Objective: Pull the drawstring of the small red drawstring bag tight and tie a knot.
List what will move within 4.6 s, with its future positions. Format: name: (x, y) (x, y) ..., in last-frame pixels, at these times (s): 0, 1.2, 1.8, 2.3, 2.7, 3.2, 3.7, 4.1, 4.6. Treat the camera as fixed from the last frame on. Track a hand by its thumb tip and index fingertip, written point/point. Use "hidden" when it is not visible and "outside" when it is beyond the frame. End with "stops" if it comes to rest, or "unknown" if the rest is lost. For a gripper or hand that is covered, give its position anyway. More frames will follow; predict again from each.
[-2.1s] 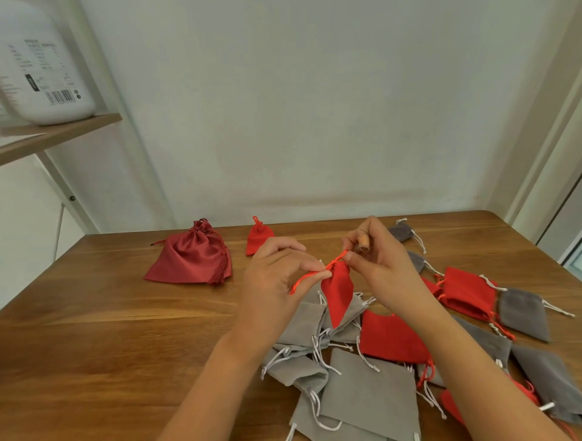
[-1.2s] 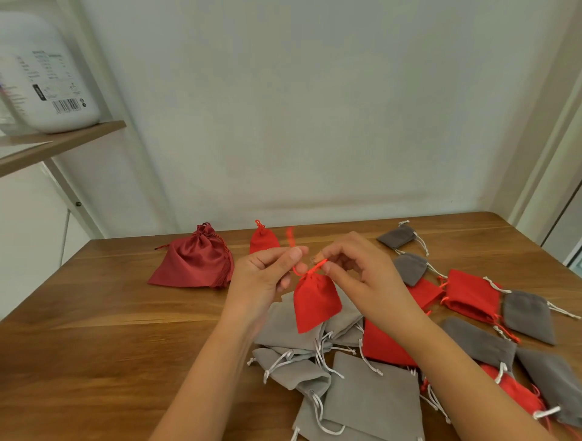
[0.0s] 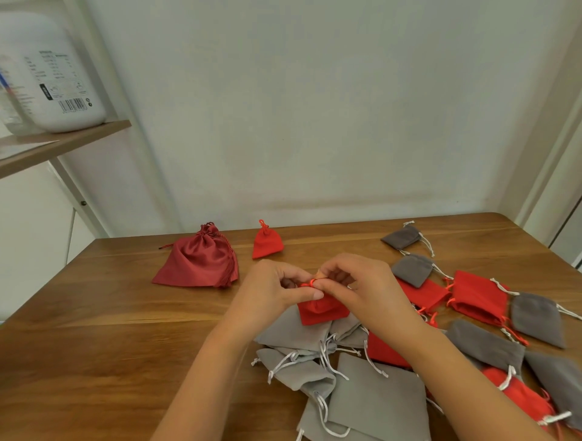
small red drawstring bag: (322, 307) (317, 273) (334, 293) (342, 304) (338, 306) (340, 309) (344, 310) (343, 312) (359, 285)
left hand: (325, 293)/(324, 286) (305, 272)/(309, 267) (314, 288)/(305, 273) (322, 276)/(328, 268) (316, 274)/(324, 271) (324, 276)/(326, 268) (329, 274)/(328, 271) (327, 273)/(320, 271) (343, 282)/(337, 284)
right hand: (314, 282)/(315, 280) (324, 272)/(318, 275) (312, 292)/(314, 281) (322, 281)/(323, 278) (324, 266)/(321, 279) (329, 284)/(349, 271) (337, 282)/(360, 265) (337, 277)/(355, 268) (349, 267)/(359, 262)

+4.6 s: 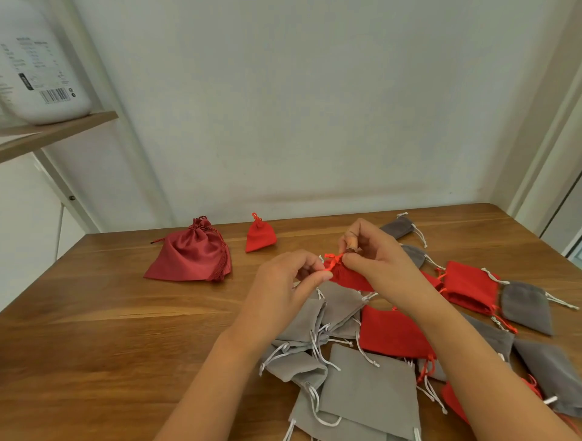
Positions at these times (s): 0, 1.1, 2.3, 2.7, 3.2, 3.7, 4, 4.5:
small red drawstring bag: (349, 275) (327, 286) (261, 245) (255, 245) stops
small red drawstring bag: (393, 334) (393, 334) (393, 334) (400, 337) (377, 283) (296, 263) (302, 262) (317, 275)
left hand: (334, 273)/(328, 274) (328, 264)/(327, 260) (247, 237)/(241, 235) (340, 289)/(340, 269) (324, 273)/(347, 279) (284, 257)/(294, 262) (302, 284)/(310, 277) (292, 290)/(295, 297)
right hand: (341, 258)/(350, 252) (343, 259)/(357, 248) (339, 276)/(335, 259) (386, 342)/(375, 302) (353, 254)/(349, 250) (325, 267)/(315, 268) (337, 256)/(326, 252) (354, 262)/(349, 258)

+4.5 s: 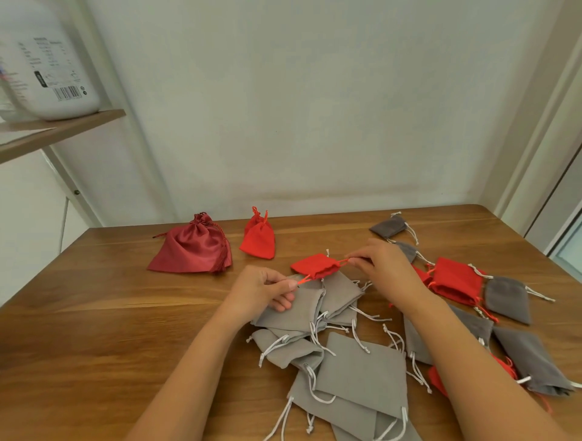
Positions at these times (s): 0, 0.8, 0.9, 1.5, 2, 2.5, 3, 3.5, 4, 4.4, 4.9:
small red drawstring bag: (316, 266) (301, 262) (294, 262) (289, 289) (295, 292) (301, 270) (296, 284) (292, 289) (301, 294) (292, 294) (306, 292)
left hand: (291, 281)/(294, 288) (246, 240)/(246, 250) (248, 236)/(253, 245) (280, 258)/(288, 256) (289, 294)/(276, 292) (271, 262)/(275, 280) (288, 274)/(288, 263) (289, 268)/(287, 280) (305, 298)/(305, 304) (298, 284)/(295, 293) (295, 283)/(306, 287)
right hand: (350, 256)/(345, 253) (339, 236)/(336, 243) (336, 235)/(335, 242) (303, 281)/(296, 285) (307, 281)/(306, 278) (315, 264)/(313, 257) (312, 278)/(307, 276) (303, 299)/(305, 292) (305, 277)/(305, 285) (296, 295)/(300, 282) (312, 270)/(311, 284)

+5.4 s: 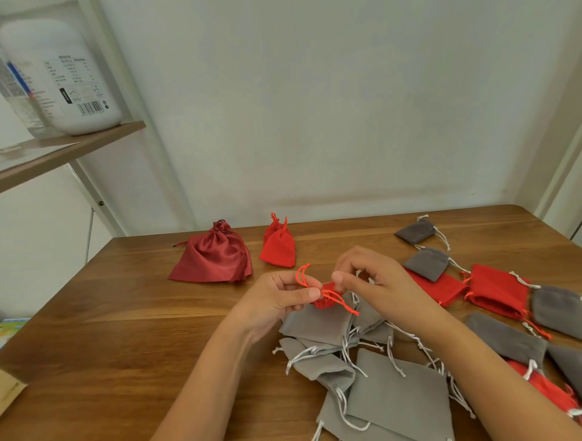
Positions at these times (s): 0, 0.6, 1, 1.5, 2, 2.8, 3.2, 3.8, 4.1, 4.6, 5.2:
small red drawstring bag: (327, 296) (323, 294) (328, 296) (335, 312) (337, 309) (335, 306) (345, 300) (315, 328) (313, 348) (317, 338) (324, 327)
left hand: (320, 296)/(323, 290) (313, 278)/(324, 281) (320, 290)/(325, 286) (322, 295)/(328, 288) (322, 287)/(321, 285) (328, 280)/(327, 274) (339, 287)/(334, 284) (316, 267)/(320, 277) (334, 291)/(335, 311) (327, 273)/(336, 286) (320, 270)/(326, 290)
right hand: (329, 282)/(335, 289) (321, 292)/(317, 286) (328, 285)/(324, 279) (325, 297)/(330, 296) (327, 292)/(329, 292) (341, 278)/(334, 268) (361, 260)/(352, 256) (345, 265)/(334, 257) (333, 274)/(317, 266) (337, 264)/(325, 248) (342, 260)/(334, 260)

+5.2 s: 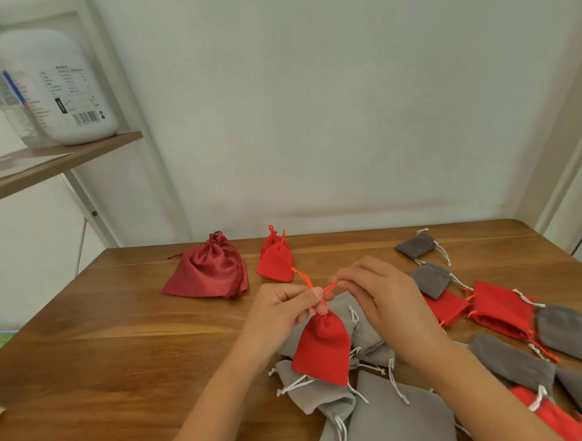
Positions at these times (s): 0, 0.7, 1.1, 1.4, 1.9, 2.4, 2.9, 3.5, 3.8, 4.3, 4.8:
small red drawstring bag: (323, 349) (330, 345) (340, 334) (339, 335) (315, 338) (326, 345) (328, 347) (331, 342) (327, 331) (335, 318) (346, 323)
left hand: (319, 288)/(326, 309) (319, 298)/(325, 299) (319, 304)/(319, 295) (319, 302)/(324, 293) (321, 289)/(324, 299) (322, 300)/(323, 306) (318, 311)/(319, 304) (319, 304)/(323, 300) (320, 293)/(323, 287) (323, 291)/(324, 285) (338, 308)/(339, 302)
right hand: (342, 278)/(334, 277) (347, 272)/(339, 276) (354, 298)/(345, 289) (338, 284)/(329, 282) (316, 319)/(316, 309) (316, 315)/(317, 310) (321, 311)/(323, 311) (323, 306)/(326, 307) (328, 295)/(333, 287) (349, 289)/(364, 279) (351, 287)/(365, 276)

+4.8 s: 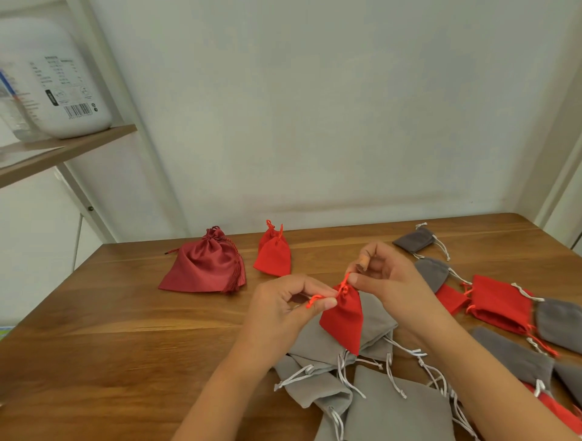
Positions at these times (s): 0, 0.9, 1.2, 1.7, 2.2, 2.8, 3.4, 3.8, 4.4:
small red drawstring bag: (344, 318) (332, 335) (330, 331) (324, 334) (326, 325) (320, 331) (324, 337) (317, 326) (329, 318)
left hand: (335, 303)/(336, 296) (313, 303)/(321, 317) (312, 301)/(316, 304) (306, 299)/(316, 297) (296, 292)/(308, 282) (304, 293)/(317, 294) (319, 312)/(315, 306) (312, 289)/(320, 286) (325, 286)/(327, 281)
right hand: (348, 282)/(363, 271) (318, 301)/(307, 299) (320, 295)/(310, 290) (317, 296)/(309, 293) (326, 286)/(317, 283) (319, 293)/(307, 293) (313, 297)/(306, 294) (318, 292)/(309, 276) (323, 283)/(323, 277)

